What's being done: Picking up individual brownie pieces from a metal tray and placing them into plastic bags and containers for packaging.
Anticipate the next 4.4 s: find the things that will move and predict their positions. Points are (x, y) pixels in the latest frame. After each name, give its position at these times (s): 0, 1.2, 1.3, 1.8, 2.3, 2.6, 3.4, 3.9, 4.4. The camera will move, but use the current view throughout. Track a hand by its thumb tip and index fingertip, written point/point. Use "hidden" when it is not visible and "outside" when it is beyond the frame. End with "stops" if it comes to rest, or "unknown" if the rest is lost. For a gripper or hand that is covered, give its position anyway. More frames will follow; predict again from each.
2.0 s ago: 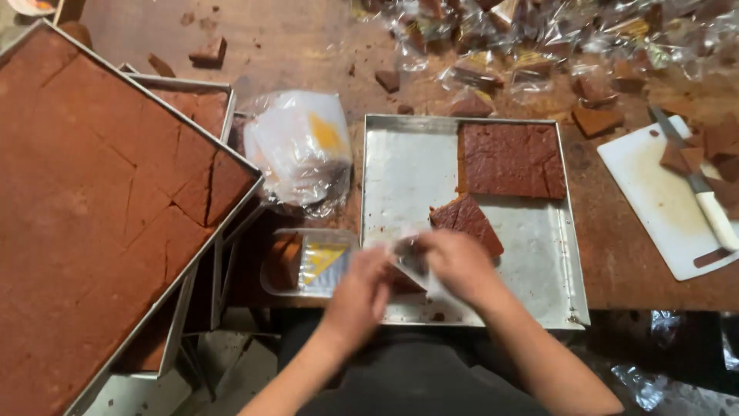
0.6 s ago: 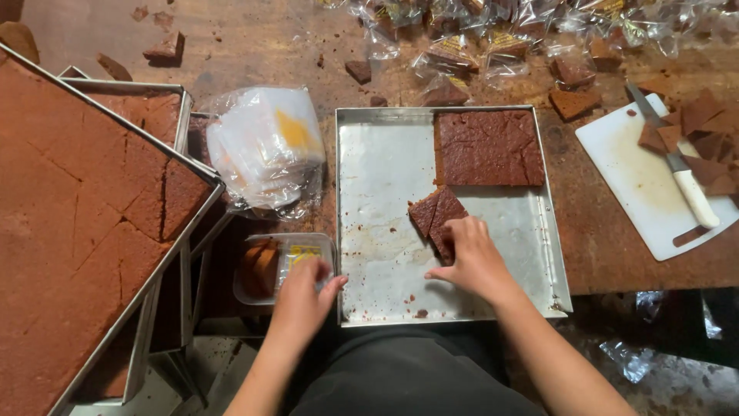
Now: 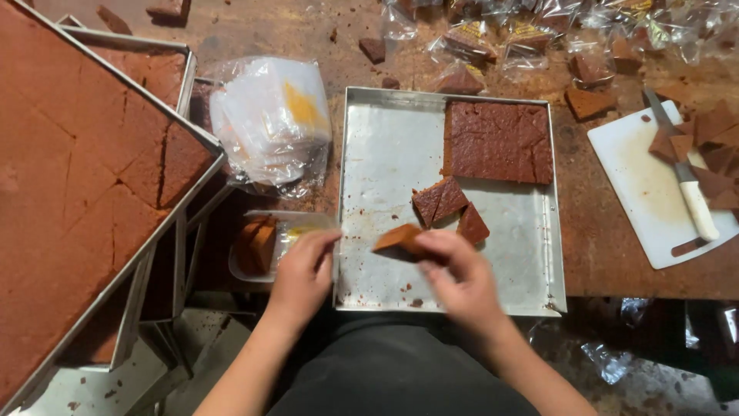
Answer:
triangular brownie piece: (472, 225) (410, 253) (389, 257) hidden hidden hidden hidden hidden hidden
triangular brownie piece: (450, 200) (450, 200) (450, 200) (451, 193) (445, 231) (423, 245) hidden hidden hidden
triangular brownie piece: (427, 203) (427, 203) (427, 203) (427, 203) (427, 203) (427, 203) (418, 247) (368, 257) hidden
clear plastic bag: hidden hidden hidden hidden hidden hidden (309, 243) (324, 236) hidden
left hand: (329, 251)/(341, 235) (354, 266)/(371, 229) (370, 261)/(383, 222) (333, 268)/(330, 263) (331, 266)/(334, 262) (327, 269)/(339, 244) (330, 267)/(334, 264) (345, 271)/(363, 236) (324, 265)/(326, 263)
right hand: (422, 267)/(422, 238) (428, 272)/(418, 239) (409, 282)/(381, 244) (442, 229)/(418, 219) (443, 240)/(451, 228) (437, 266)/(425, 234) (420, 259)/(426, 217) (394, 279)/(369, 252) (459, 192)/(438, 160)

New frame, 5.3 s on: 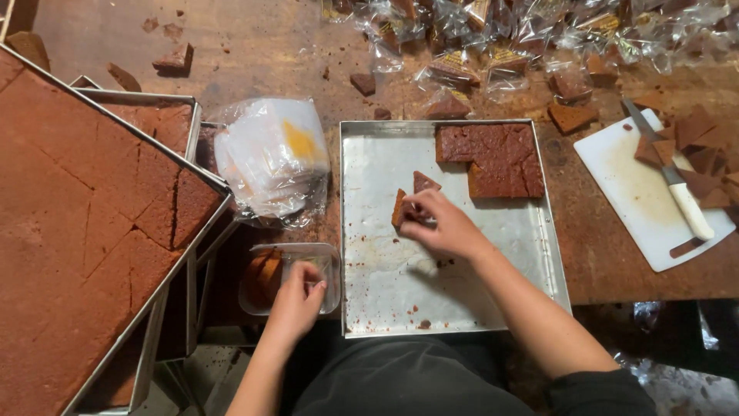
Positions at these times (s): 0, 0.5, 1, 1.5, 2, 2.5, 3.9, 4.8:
triangular brownie piece: hidden hidden (520, 182) (486, 227) (495, 222) (499, 225) (373, 273) (493, 150)
clear plastic bag: hidden hidden (312, 264) (310, 264) (310, 269) (309, 266) (360, 267) (497, 170)
left hand: (325, 286)/(316, 276) (326, 289)/(319, 275) (337, 284)/(333, 279) (330, 275)/(320, 270) (305, 272)/(300, 272) (309, 275)/(302, 275) (365, 287)/(372, 248) (351, 273)/(324, 262)
right hand: (401, 231)/(402, 202) (473, 184)/(500, 164) (490, 183)/(529, 170) (460, 259)/(500, 200) (481, 230)/(501, 206) (472, 210)/(492, 215) (393, 298)/(370, 278) (520, 221)/(543, 183)

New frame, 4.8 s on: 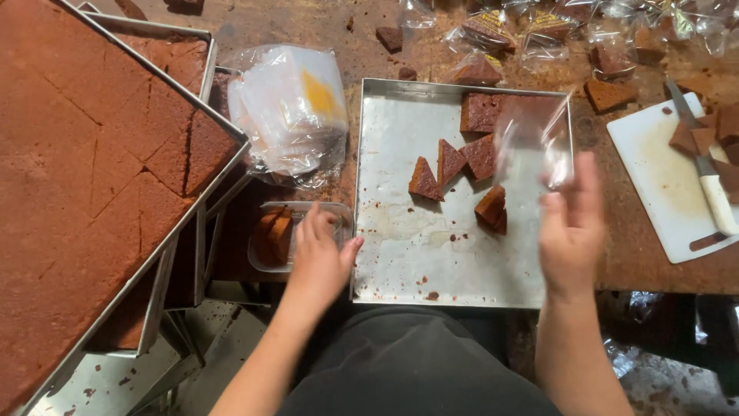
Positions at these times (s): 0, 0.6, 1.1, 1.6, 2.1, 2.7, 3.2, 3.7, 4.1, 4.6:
triangular brownie piece: (492, 208) (501, 199) (508, 202) (389, 246) (398, 228) hidden hidden hidden hidden hidden
clear plastic bag: (327, 231) (327, 236) (332, 243) (356, 230) (399, 230) hidden hidden hidden hidden hidden
left hand: (364, 239)/(335, 226) (347, 243)/(322, 230) (324, 242)/(333, 229) (354, 266)/(375, 217) (406, 276)/(426, 247) (289, 176)/(294, 172) (306, 151)/(288, 125) (297, 126)/(292, 114) (290, 113)/(286, 107) (291, 114)/(280, 114)
right hand: (550, 198)/(583, 158) (494, 210)/(522, 194) (520, 206)/(532, 196) (405, 265)/(401, 244) (416, 242)/(418, 211) (560, 213)/(607, 181) (519, 246)/(548, 226) (517, 248)/(533, 231) (516, 251)/(521, 234) (513, 250)/(514, 236)

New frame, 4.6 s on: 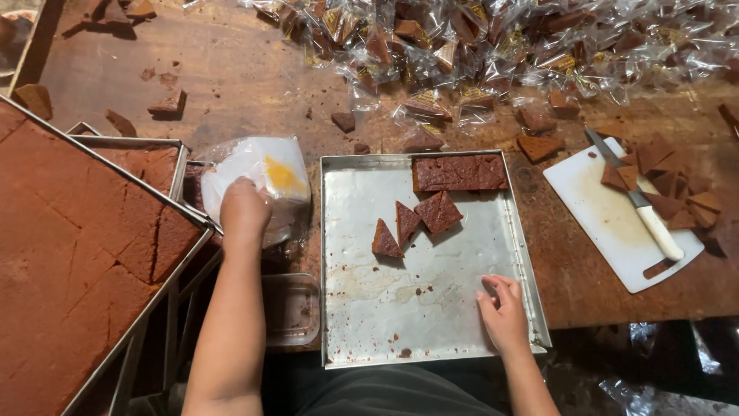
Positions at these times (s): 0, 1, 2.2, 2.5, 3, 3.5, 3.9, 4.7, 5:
stack of yellow-label plastic bags: hidden (281, 211) (370, 313) (379, 336) (387, 306) (398, 311) (352, 292) (365, 298) (362, 302)
left hand: (262, 192)/(253, 192) (283, 219)/(277, 232) (346, 313)/(355, 303) (351, 346)/(360, 337) (362, 313)/(363, 302) (410, 394)/(370, 266) (374, 333)/(379, 273) (345, 302)/(393, 278) (344, 306)/(381, 269)
right hand: (480, 293)/(481, 280) (482, 294)/(482, 281) (468, 277)/(408, 293) (412, 329)/(406, 322) (418, 311)/(418, 305) (412, 325)/(399, 313) (380, 329)/(377, 334) (413, 309)/(418, 280) (407, 315)/(395, 301)

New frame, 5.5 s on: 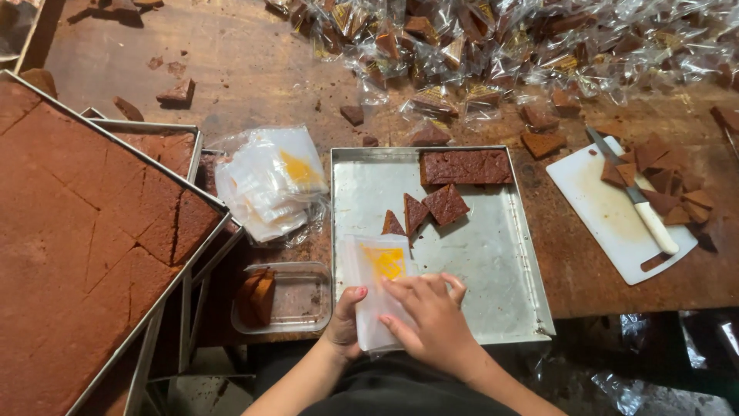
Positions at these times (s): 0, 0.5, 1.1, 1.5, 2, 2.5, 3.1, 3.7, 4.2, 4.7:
stack of yellow-label plastic bags: (380, 289) (392, 332) (416, 287) (671, 223) (585, 260) (587, 271) (449, 331) (366, 300) (311, 301) (306, 297)
left hand: (366, 289)/(401, 268) (372, 313)/(432, 326) (431, 328)/(430, 304) (432, 331)/(441, 304) (441, 348)/(452, 328) (444, 348)/(450, 342) (442, 358)/(445, 308) (365, 329)/(394, 269) (303, 295)/(301, 248) (318, 321)/(312, 295)
right hand: (382, 319)/(383, 281) (399, 273)/(386, 269) (392, 301)/(411, 253) (594, 280)/(556, 260) (619, 227)/(619, 227) (634, 243)/(634, 255) (424, 293)/(444, 309) (425, 309)/(385, 302) (367, 303)/(361, 292) (349, 283)/(347, 275)

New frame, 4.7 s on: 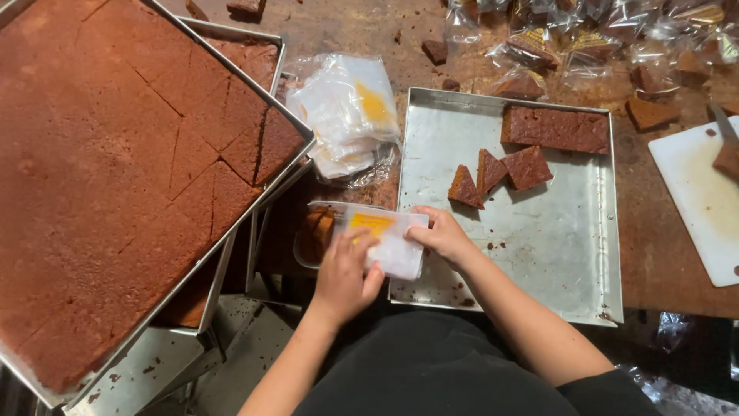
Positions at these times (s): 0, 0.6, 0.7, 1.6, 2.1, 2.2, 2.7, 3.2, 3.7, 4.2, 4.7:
triangular brownie piece: (464, 188) (464, 188) (464, 188) (468, 222) (444, 208) (441, 201) (434, 196) (397, 224) hidden hidden hidden
triangular brownie piece: (490, 170) (490, 170) (490, 170) (490, 170) (490, 170) (490, 170) (490, 170) (490, 170) (483, 169) (448, 227) (556, 36)
clear plastic bag: hidden hidden hidden hidden hidden hidden hidden hidden (374, 230) (427, 224) (550, 50)
left hand: (378, 267)/(376, 240) (375, 265)/(373, 257) (377, 268)/(374, 259) (386, 244)/(387, 234) (390, 259)/(400, 227) (388, 265)/(403, 225) (384, 272)/(403, 229) (425, 245)/(446, 209) (393, 262)/(386, 256) (416, 244)/(435, 205) (377, 260)/(380, 248)
right hand: (408, 234)/(407, 226) (400, 228)/(398, 218) (397, 222)/(398, 211) (479, 227)/(488, 210) (466, 219)/(467, 210) (470, 223)/(467, 216) (428, 200)/(451, 166) (433, 252)/(423, 238) (470, 184)/(491, 170) (458, 249)/(450, 221) (506, 174)/(563, 122)

